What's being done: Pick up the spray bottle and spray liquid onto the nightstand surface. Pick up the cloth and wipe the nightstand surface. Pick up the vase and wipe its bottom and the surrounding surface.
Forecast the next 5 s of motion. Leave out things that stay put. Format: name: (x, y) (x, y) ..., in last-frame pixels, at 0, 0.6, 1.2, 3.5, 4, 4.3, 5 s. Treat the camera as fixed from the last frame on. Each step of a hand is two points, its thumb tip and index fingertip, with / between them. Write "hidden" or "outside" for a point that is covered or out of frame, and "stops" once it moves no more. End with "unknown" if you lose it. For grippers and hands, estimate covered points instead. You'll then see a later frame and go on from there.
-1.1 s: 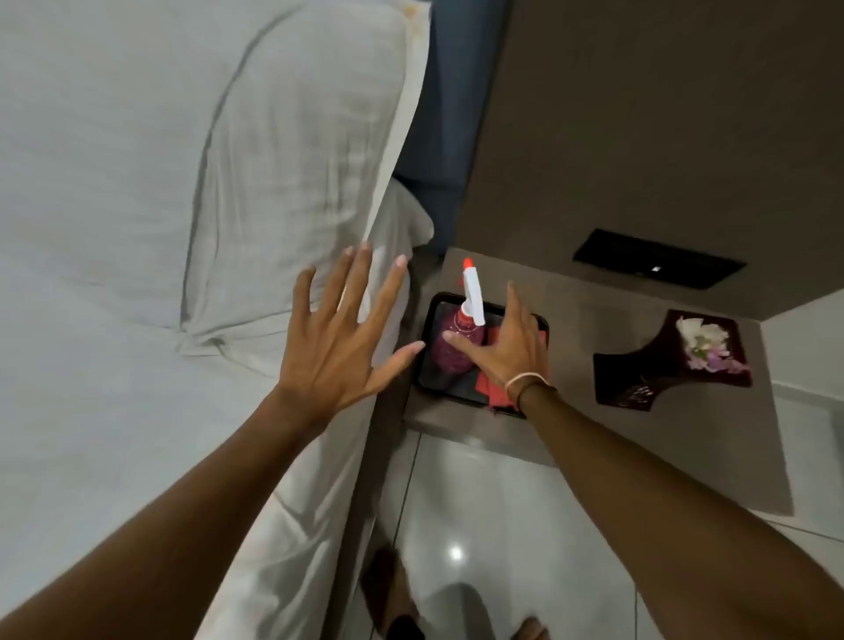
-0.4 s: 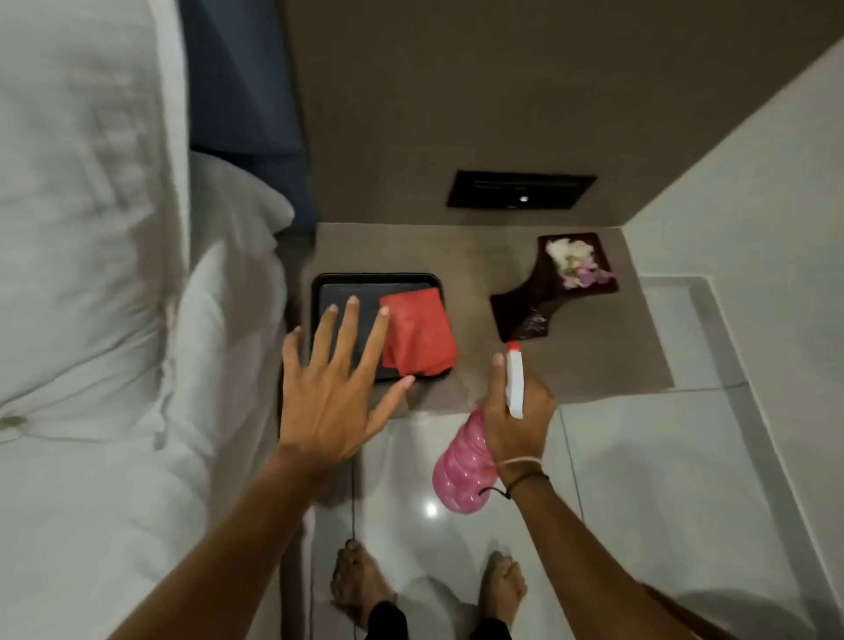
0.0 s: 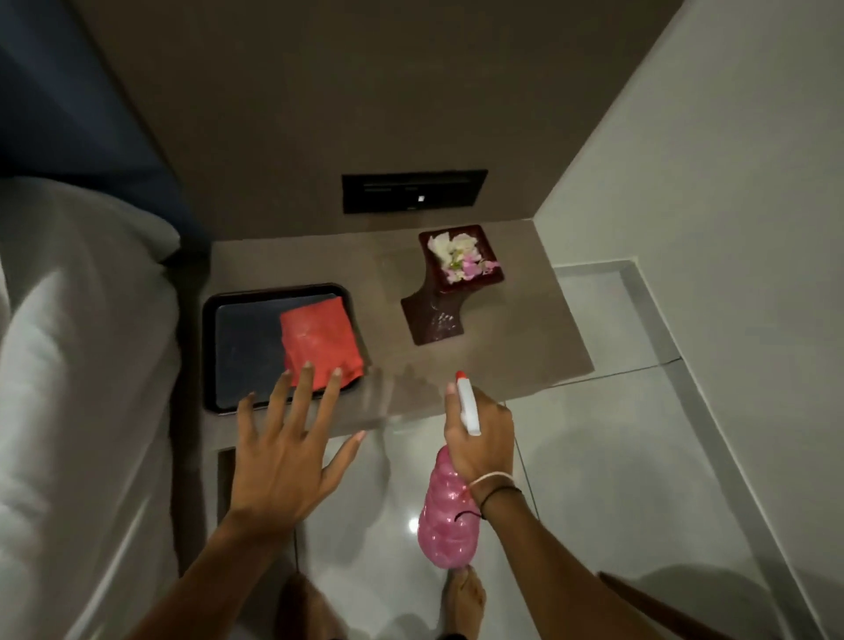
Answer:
pink spray bottle: (450, 491) (346, 388) (218, 332) (234, 346) stops
red cloth: (320, 343) (320, 343) (320, 343) (506, 350) (441, 316) (433, 359) (439, 324)
dark red vase with flowers: (447, 285) (447, 285) (447, 285) (443, 270) (437, 251) (439, 264) (435, 256)
left hand: (352, 441)/(324, 384) (216, 395)/(171, 330) (116, 365)/(69, 303) (489, 235)/(467, 206) (472, 217)/(470, 198) (473, 220)/(472, 202) (467, 217)/(468, 194)
right hand: (452, 385)/(453, 412) (316, 313)/(326, 329) (148, 297)/(193, 275) (516, 331)/(523, 328) (432, 330)/(425, 295) (436, 373)/(431, 336) (435, 339)/(421, 306)

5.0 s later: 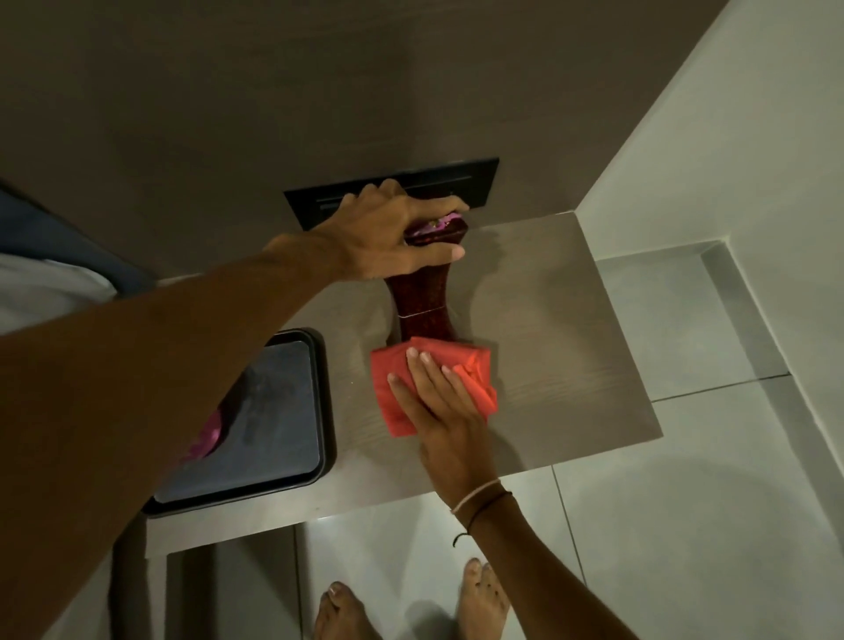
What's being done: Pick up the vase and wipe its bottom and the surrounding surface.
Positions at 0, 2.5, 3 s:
red cloth: (433, 384) (396, 502) (253, 420)
dark red vase with flowers: (423, 290) (445, 327) (445, 327)
left hand: (452, 250)/(461, 204) (438, 381)/(413, 279) (182, 500)/(145, 418)
right hand: (424, 411)/(401, 369) (402, 473)/(398, 452) (287, 398)/(291, 363)

